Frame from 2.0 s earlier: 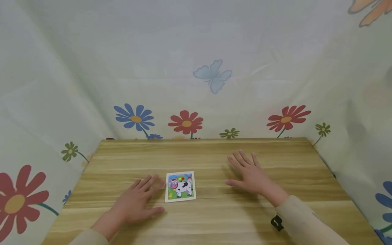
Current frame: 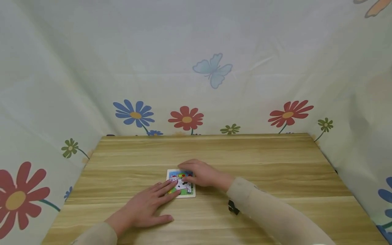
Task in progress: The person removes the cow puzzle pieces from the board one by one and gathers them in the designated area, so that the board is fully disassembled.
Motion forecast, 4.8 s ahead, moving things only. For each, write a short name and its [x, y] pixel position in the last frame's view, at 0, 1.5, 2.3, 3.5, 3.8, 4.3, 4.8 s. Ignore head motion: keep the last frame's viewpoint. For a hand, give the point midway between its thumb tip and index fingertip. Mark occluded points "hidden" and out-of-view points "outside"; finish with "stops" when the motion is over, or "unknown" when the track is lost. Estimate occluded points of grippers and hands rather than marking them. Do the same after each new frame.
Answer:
right hand: [177, 172] [171, 173] stops

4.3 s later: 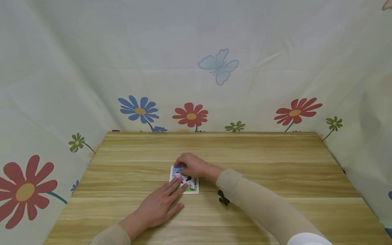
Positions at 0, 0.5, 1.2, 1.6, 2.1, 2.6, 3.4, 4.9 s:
blue puzzle piece with top of cow's head: [176, 171] [176, 170] [178, 167] [189, 163] [209, 159] [216, 159] [214, 159] hidden
right hand: [174, 169] [172, 168] [175, 163] [187, 158] [207, 154] [213, 154] [210, 154] [191, 160]

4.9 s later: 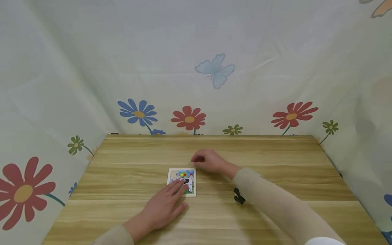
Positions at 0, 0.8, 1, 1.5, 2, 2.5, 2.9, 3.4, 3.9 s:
right hand: [189, 162] [181, 169] [180, 170] [179, 171] [179, 171] [179, 170] [179, 170] [178, 169] [179, 166]

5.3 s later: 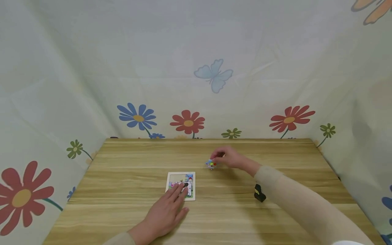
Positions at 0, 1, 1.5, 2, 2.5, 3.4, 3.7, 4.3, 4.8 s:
blue puzzle piece with yellow and red patch: [211, 163] [221, 164] [221, 165] [221, 165] [220, 165] hidden hidden [222, 165] [222, 165]
right hand: [208, 160] [218, 161] [218, 161] [218, 164] [217, 164] [194, 167] [188, 170] [186, 174] [186, 175]

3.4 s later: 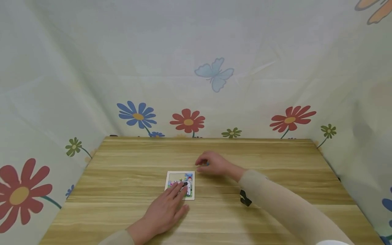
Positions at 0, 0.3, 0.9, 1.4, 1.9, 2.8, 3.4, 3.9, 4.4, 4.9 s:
blue puzzle piece with windmill: [189, 177] [189, 177] [189, 176] [189, 177] [188, 177] [188, 176] [192, 170] [211, 161] [227, 161] [234, 164]
right hand: [193, 166] [188, 170] [186, 173] [186, 174] [185, 175] [185, 173] [190, 166] [207, 158] [224, 157] [231, 159]

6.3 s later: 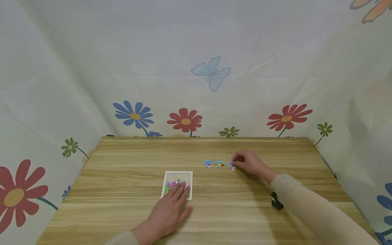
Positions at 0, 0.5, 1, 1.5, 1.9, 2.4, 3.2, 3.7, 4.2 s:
right hand: [228, 162] [228, 162] [214, 159] [189, 162] [177, 168] [170, 173] [167, 179] stops

